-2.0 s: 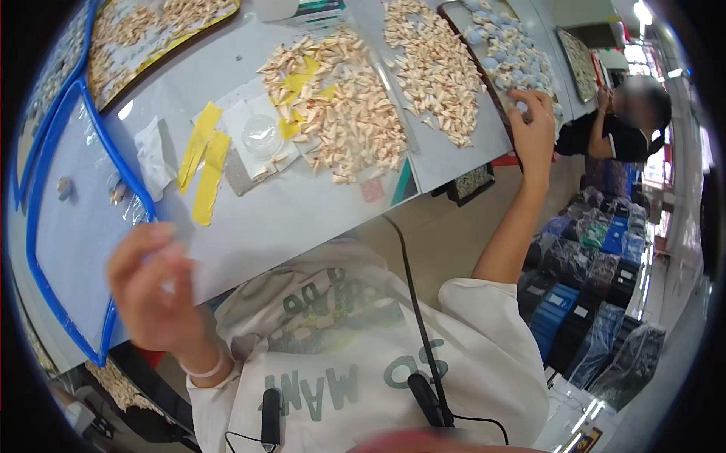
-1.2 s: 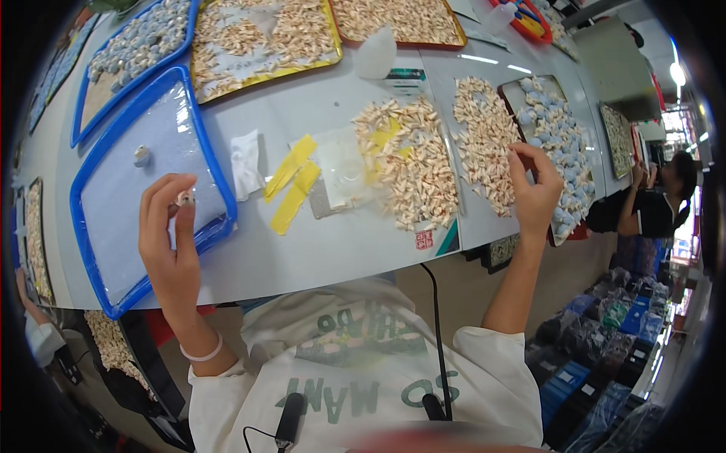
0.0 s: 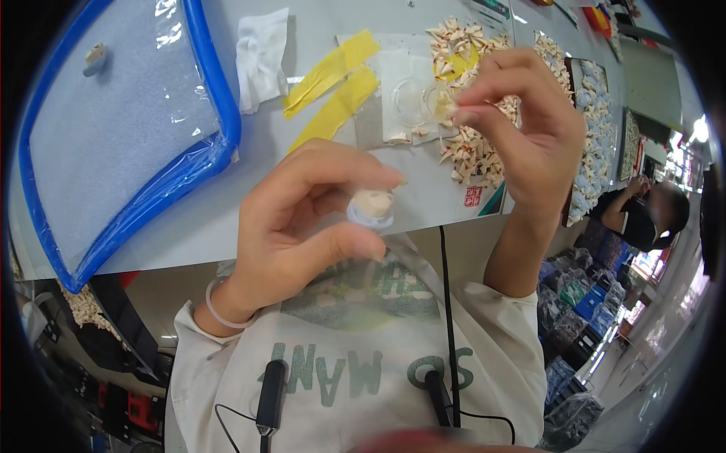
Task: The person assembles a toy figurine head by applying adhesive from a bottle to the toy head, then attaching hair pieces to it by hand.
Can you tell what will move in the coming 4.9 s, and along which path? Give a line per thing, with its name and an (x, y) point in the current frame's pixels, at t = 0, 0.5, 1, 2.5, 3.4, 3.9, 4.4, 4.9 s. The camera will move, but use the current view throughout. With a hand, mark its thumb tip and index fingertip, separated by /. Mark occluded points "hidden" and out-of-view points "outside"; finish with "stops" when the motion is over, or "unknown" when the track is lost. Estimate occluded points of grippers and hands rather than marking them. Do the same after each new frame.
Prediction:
toy head with blue hair: (371, 207) (363, 191) (351, 195) (380, 204) (371, 221) stops
small pointed cream toy piece: (450, 110) (445, 96) (483, 183) (414, 236) (391, 224) (390, 223) (394, 223) (384, 222)
small pointed cream toy piece: hidden hidden hidden hidden hidden hidden (520, 118) (517, 168)
left hand: (375, 251)/(377, 173) (376, 227)/(362, 149) (345, 231)/(362, 160) (388, 259)/(381, 173) (389, 257)/(375, 196) (393, 254)/(372, 189) (394, 258)/(378, 190) (384, 252)/(377, 184)
right hand: (469, 106)/(478, 94) (462, 100)/(470, 86) (488, 199)/(501, 168) (417, 261)/(436, 216) (513, 152)/(536, 130) (495, 112)/(499, 106) (523, 117)/(534, 107) (511, 169)/(517, 145)

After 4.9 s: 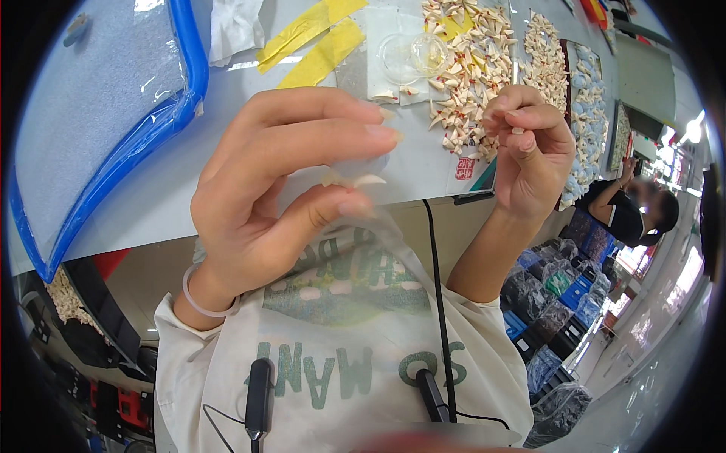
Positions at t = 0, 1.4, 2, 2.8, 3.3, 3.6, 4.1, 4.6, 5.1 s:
toy head with blue hair: (354, 174) (342, 161) (333, 155) (343, 172) (549, 125) (575, 141) hidden hidden hidden
small pointed cream toy piece: (517, 133) (450, 61) (415, 173) (381, 170) (564, 136) hidden hidden hidden hidden
left hand: (369, 218)/(362, 132) (360, 243)/(343, 127) (325, 211)/(328, 93) (365, 240)/(332, 115) (371, 202)/(340, 74) (349, 180)/(357, 120) (90, 29)/(95, 16) unknown
right hand: (511, 133)/(516, 109) (462, 57)/(462, 42) (404, 195)/(439, 146) (360, 234)/(387, 149) (535, 141)/(555, 108) (574, 141)/(576, 128) (585, 147)/(589, 132) (547, 102)/(549, 90) (567, 101)/(566, 94)

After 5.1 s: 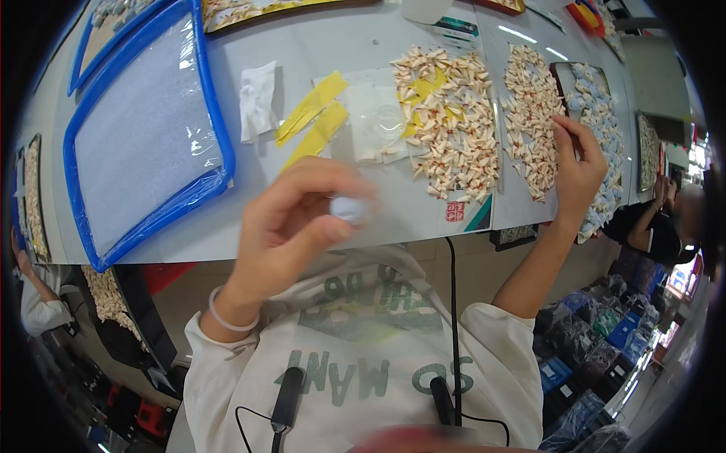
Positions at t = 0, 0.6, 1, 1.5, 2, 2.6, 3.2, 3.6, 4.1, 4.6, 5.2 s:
toy head with blue hair: (349, 208) (350, 188) (354, 190) (337, 198) (329, 200) (339, 204) (339, 203) (348, 196) (349, 209) (356, 222) (354, 205)
small pointed cream toy piece: hidden hidden hidden hidden hidden (517, 200) (470, 133) (396, 128) (417, 140) (371, 224) (372, 209)
left hand: (346, 220)/(359, 187) (356, 201)/(371, 163) (359, 198)/(377, 163) (346, 202)/(365, 166) (323, 213)/(350, 177) (332, 223)/(350, 178) (339, 236)/(355, 177) (350, 222)/(358, 173) (369, 257)/(361, 187) (377, 253)/(361, 193) (371, 232)/(358, 179)
right hand: (562, 126)/(561, 120) (551, 163)/(549, 151) (538, 175)/(540, 154) (565, 205)/(561, 190) (519, 180)/(516, 158) (520, 205)/(518, 192) (474, 133)/(480, 120) (415, 123)/(408, 110) (423, 143)/(430, 122) (362, 225)/(390, 216) (476, 178)/(472, 153)

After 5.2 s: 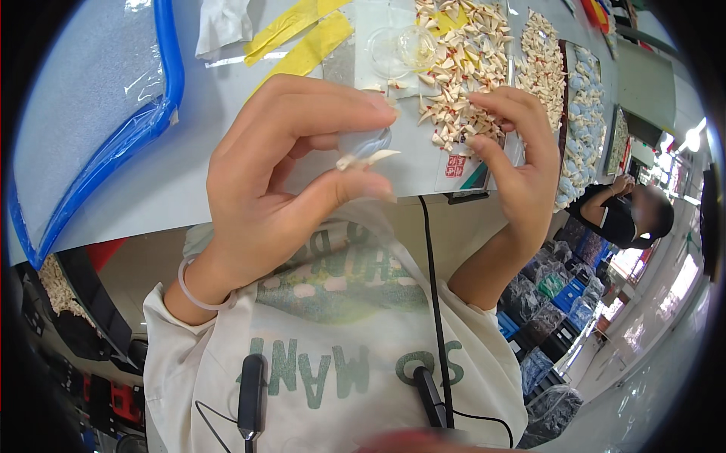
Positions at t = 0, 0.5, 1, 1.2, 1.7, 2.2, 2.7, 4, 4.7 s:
toy head with blue hair: (363, 147) (358, 141) (365, 134) (369, 133) (386, 145) hidden hidden (358, 166) (356, 146)
small pointed cream toy piece: (383, 155) (376, 151) (384, 145) (387, 144) (402, 158) hidden hidden (353, 167) (326, 139)
small pointed cream toy piece: hidden hidden hidden hidden hidden hidden hidden (484, 61) (422, 48)
left hand: (375, 186)/(371, 111) (372, 185)/(366, 108) (375, 185)/(372, 100) (379, 182)/(380, 102) (395, 189)/(404, 128) (388, 175)/(408, 157) (391, 182)/(411, 158) (365, 212)/(376, 151) (362, 203)/(362, 119)
right hand: (485, 132)/(488, 104) (489, 104)/(490, 91) (512, 98)/(523, 95) (532, 105)/(539, 94) (504, 100)/(509, 82) (500, 83)/(503, 76) (512, 82)/(511, 65) (496, 68)/(502, 48) (444, 45)/(439, 28)

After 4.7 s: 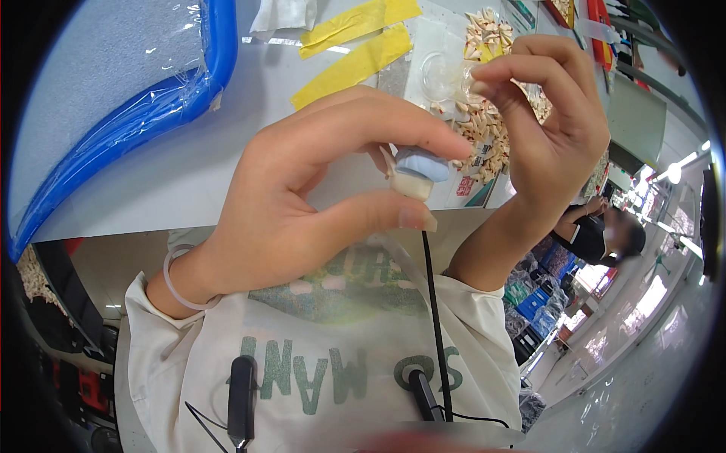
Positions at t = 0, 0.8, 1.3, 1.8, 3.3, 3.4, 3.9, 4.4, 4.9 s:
toy head with blue hair: (417, 172) (413, 204) (420, 187) (421, 216) (558, 159) (583, 184) hidden hidden hidden
small pointed cream toy piece: (473, 83) (465, 137) (452, 198) (442, 218) hidden hidden hidden hidden hidden
blue tray lined with plastic film: (108, 79) (108, 79) (108, 79) (108, 79) (108, 79) (108, 79) (108, 79) (78, 44) hidden
left hand: (413, 225)/(431, 149) (401, 254)/(404, 178) (421, 266)/(418, 135) (411, 248)/(427, 182) (378, 189)/(391, 72) (385, 194)/(412, 105) (81, 151)/(77, 75) unknown
right hand: (491, 84)/(496, 71) (419, 221)/(456, 191) (429, 229)/(480, 167) (417, 213)/(461, 210) (542, 162)/(570, 150) (587, 185)/(595, 177) (560, 172)/(568, 160) (577, 168)/(582, 158) (584, 177)/(586, 167)

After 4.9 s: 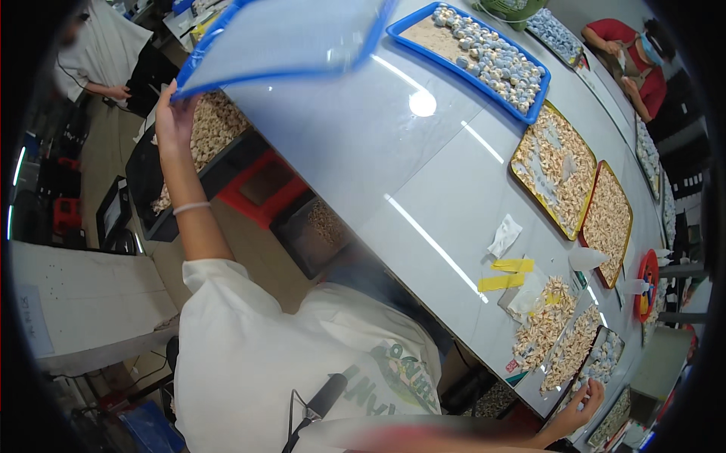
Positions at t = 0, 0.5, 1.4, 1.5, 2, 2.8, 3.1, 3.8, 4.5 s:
blue tray lined with plastic film: (289, 34) outside outside outside outside outside outside outside hidden
blue tray of toy heads: (472, 57) (472, 57) (462, 56) (442, 63) (393, 112) (397, 117) (399, 130) (411, 135) (411, 135)
left hand: (174, 84)/(180, 80) outside (383, 41)/(381, 36) (356, 50)/(356, 42) (291, 170)/(295, 133) (341, 33)/(373, 25) (395, 27)/(429, 36) (452, 122)/(458, 98) (409, 189)/(421, 141)
right hand: (589, 387)/(593, 381) (581, 397)/(584, 393) (583, 383)/(585, 379) (578, 395)/(581, 391) (574, 381)/(576, 376) (557, 398)/(558, 394) (552, 397)/(553, 393) (554, 384)/(555, 380) (552, 385)/(552, 382)

